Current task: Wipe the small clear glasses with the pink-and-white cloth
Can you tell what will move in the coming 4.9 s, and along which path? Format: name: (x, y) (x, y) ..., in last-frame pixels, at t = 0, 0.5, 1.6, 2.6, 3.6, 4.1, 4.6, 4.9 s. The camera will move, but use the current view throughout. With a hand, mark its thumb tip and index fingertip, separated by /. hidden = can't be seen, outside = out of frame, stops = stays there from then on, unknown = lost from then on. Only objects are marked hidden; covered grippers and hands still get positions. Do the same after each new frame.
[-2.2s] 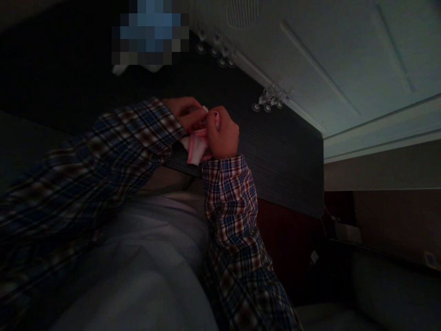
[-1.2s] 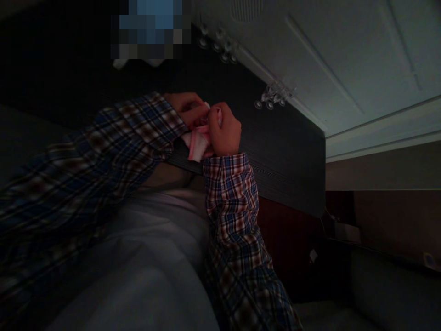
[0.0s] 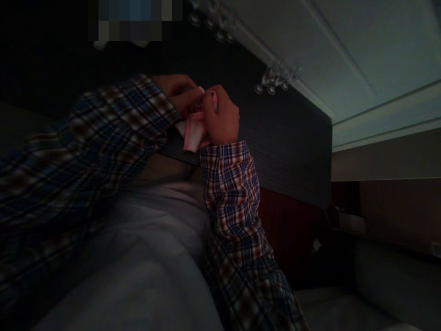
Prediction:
left hand: (203, 91)/(200, 98) (202, 91)/(200, 98) (203, 97)/(203, 99) (205, 103)/(203, 97) stops
right hand: (205, 89)/(204, 100) (206, 90)/(204, 101) (208, 86)/(205, 98) (218, 88)/(207, 99) (217, 88)/(206, 101) (216, 89)/(206, 101) stops

